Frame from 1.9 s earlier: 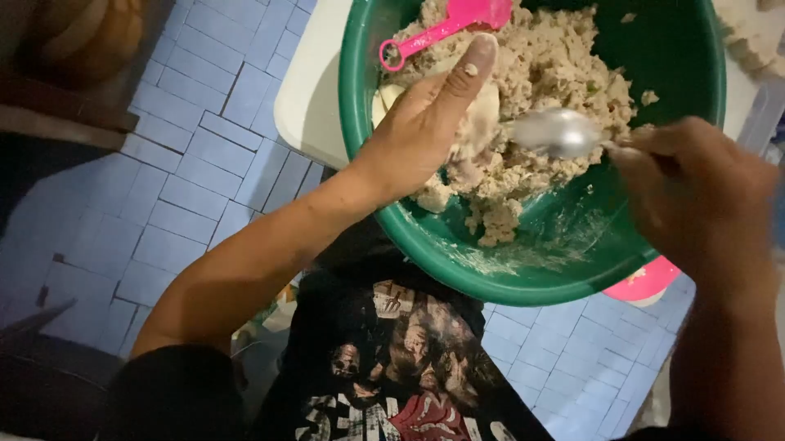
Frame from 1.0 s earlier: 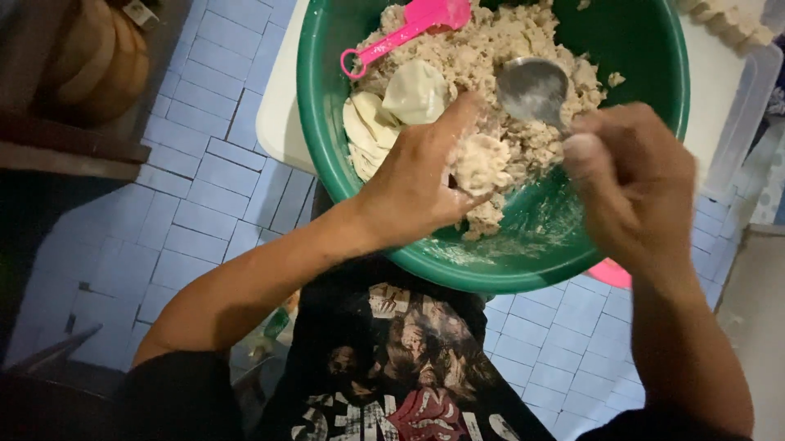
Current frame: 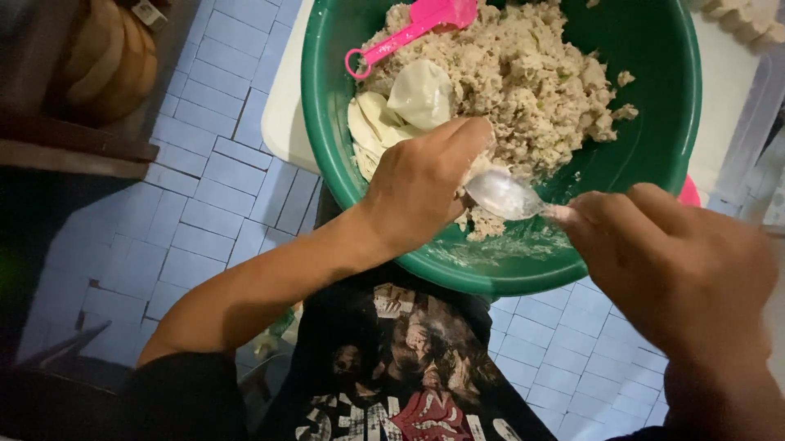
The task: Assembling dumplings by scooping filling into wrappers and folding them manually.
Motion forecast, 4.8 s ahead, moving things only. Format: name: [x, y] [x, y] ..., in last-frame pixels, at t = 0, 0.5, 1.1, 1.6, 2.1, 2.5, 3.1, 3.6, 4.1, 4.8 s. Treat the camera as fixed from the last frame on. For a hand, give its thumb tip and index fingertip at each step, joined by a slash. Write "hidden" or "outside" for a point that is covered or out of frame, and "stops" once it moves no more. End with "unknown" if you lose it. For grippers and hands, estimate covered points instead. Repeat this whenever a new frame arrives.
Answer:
metal spoon: [530, 205] [687, 183] [534, 183] [544, 186] [564, 215] [554, 174] [569, 162] [554, 178] [549, 170] [534, 194]
filled dumpling: [476, 175] [488, 176] [469, 186] [468, 187] [472, 152] [468, 175] [467, 172] [474, 177] stops
left hand: [449, 178]/[478, 147] [471, 198]/[493, 137] [480, 188]/[485, 166] [491, 188]/[494, 164] [514, 185]/[490, 131] [485, 179]/[490, 150] [482, 168]/[484, 141] [465, 180]/[485, 145] [455, 181]/[484, 124] [460, 193]/[483, 157]
right hand: [563, 210]/[588, 220] [717, 188]/[707, 207] [562, 190]/[582, 209] [570, 196]/[592, 212] [605, 232]/[599, 233] [571, 189]/[608, 215] [582, 190]/[616, 206] [582, 194]/[632, 236] [566, 182]/[597, 197] [550, 201]/[586, 231]

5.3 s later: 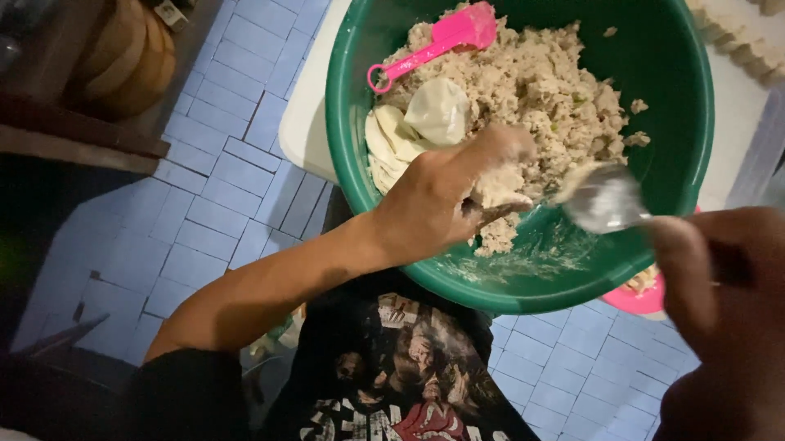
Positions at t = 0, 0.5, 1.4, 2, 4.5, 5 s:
metal spoon: [628, 211] [552, 218] [551, 196] [509, 219] stops
filled dumpling: [498, 187] [490, 191] [485, 181] [668, 174] hidden hidden
left hand: [506, 201]/[526, 160] [501, 199]/[508, 173] [541, 239]/[516, 179] [622, 238]/[554, 103] unknown
right hand: [662, 224]/[678, 234] [573, 230]/[601, 229] [573, 210]/[601, 221] [661, 186]/[690, 159] [694, 46]/[693, 51] [734, 69]/[736, 73]

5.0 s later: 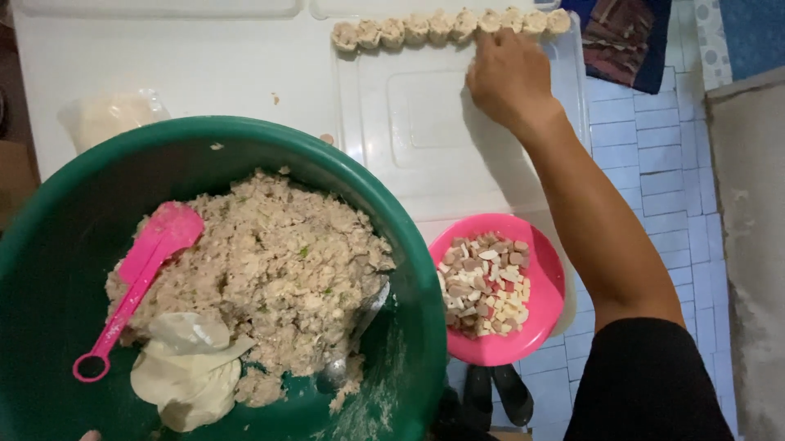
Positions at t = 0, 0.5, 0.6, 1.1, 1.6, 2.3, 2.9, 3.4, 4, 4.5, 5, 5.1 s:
metal spoon: [356, 339] [356, 339] [356, 339] [356, 339] [356, 339] [356, 339] [358, 351] [336, 382] outside [205, 414] [282, 398] [272, 422]
round wrapper made into a dumpling: [190, 333] [190, 333] [190, 333] [181, 341] [131, 423] outside [119, 416] outside [106, 421] outside [118, 405] [120, 411]
right hand: [480, 62]/[487, 60] [477, 78]/[477, 61] [443, 101]/[438, 82] [197, 367]/[167, 353] outside outside/[166, 428] [372, 331]/[384, 338] [371, 393]/[366, 398] outside [219, 428]/[226, 425] [296, 434]/[324, 422] outside

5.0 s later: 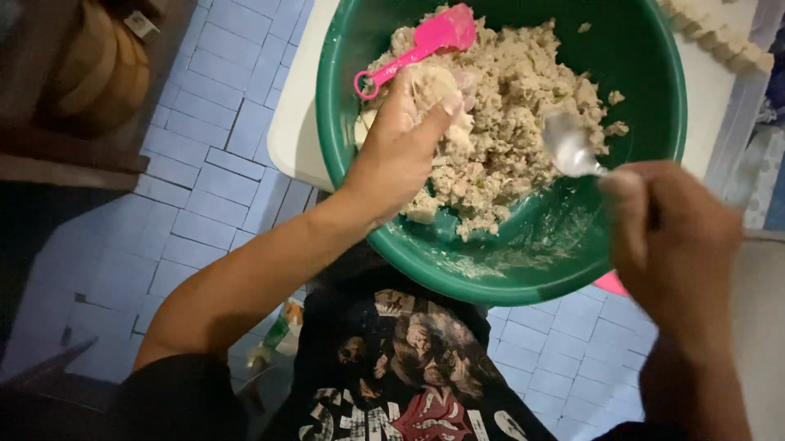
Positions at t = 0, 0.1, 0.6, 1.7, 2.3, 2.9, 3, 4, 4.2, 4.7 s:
metal spoon: [584, 157] [541, 182] [565, 158] [539, 215] [595, 203] [595, 176] [596, 198] [539, 213] [529, 215] [546, 218]
round wrapper made into a dumpling: [434, 104] [443, 107] [436, 103] [471, 204] [481, 187] [475, 180] [477, 187] [467, 199] stops
left hand: [455, 102]/[436, 65] [465, 103]/[413, 60] [439, 110]/[410, 64] [481, 220]/[509, 180] [491, 211]/[494, 155] [469, 197]/[497, 157] [498, 203]/[490, 153] [479, 204]/[497, 169] [498, 210]/[492, 186] [485, 204]/[506, 183]
right hand: [615, 173]/[612, 188] [575, 202]/[570, 211] [580, 185]/[594, 224] [560, 221]/[584, 225] [610, 222]/[633, 220] [602, 197]/[633, 207] [611, 215]/[640, 218] [566, 225]/[596, 236] [553, 227]/[586, 238] [565, 233]/[592, 235]

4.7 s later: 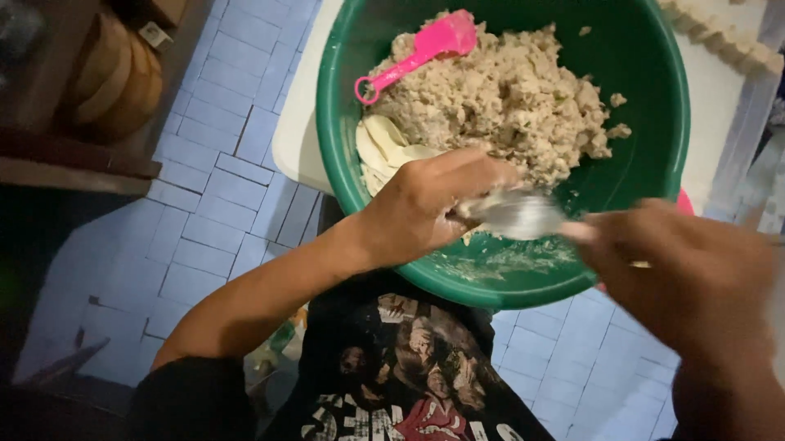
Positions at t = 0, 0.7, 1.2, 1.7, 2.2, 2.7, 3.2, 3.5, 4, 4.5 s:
metal spoon: [549, 223] [501, 219] stops
round wrapper made into a dumpling: [473, 206] [433, 194] [445, 183] [466, 198] [473, 204] [475, 195] [475, 224] [468, 243] [516, 156] outside
left hand: [488, 208]/[508, 187] [482, 216]/[449, 196] [483, 210]/[463, 188] [512, 230]/[489, 199] [473, 199]/[473, 198] [482, 220]/[497, 179] [518, 256]/[502, 213] [510, 261]/[497, 238] [561, 231]/[530, 93] [490, 196]/[438, 106]
right hand: [568, 238]/[596, 240] [658, 220]/[661, 201] [669, 225]/[673, 226] [585, 238]/[594, 238] [460, 251]/[473, 226] [530, 274]/[521, 224] [500, 331]/[507, 253] [488, 327]/[496, 245] [510, 208]/[543, 149] outside

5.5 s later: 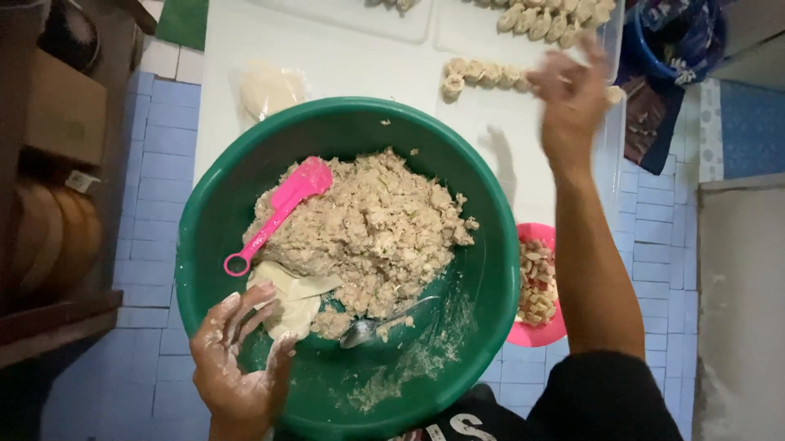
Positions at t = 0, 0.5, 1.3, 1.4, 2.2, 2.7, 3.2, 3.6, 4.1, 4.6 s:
round dumpling wrapper: [303, 284] [303, 284] [303, 284] [303, 284] [289, 263] [336, 287] [352, 332] [348, 349] [292, 284] [277, 286]
left hand: [289, 343]/[229, 303] [297, 315]/[256, 278] [303, 318]/[270, 285] [301, 318]/[269, 283] [319, 266]/[322, 275] [330, 291]/[325, 285] [337, 336]/[340, 286] [349, 377]/[331, 348] [284, 298]/[268, 293] [282, 286]/[268, 276]
right hand: [552, 69]/[576, 37] [492, 364]/[466, 372] outside/[346, 412] [391, 371]/[369, 342] [413, 275]/[414, 257] [402, 304]/[399, 280] [363, 348]/[361, 321] [367, 363]/[355, 333] [403, 304]/[408, 312] [429, 306]/[441, 304]

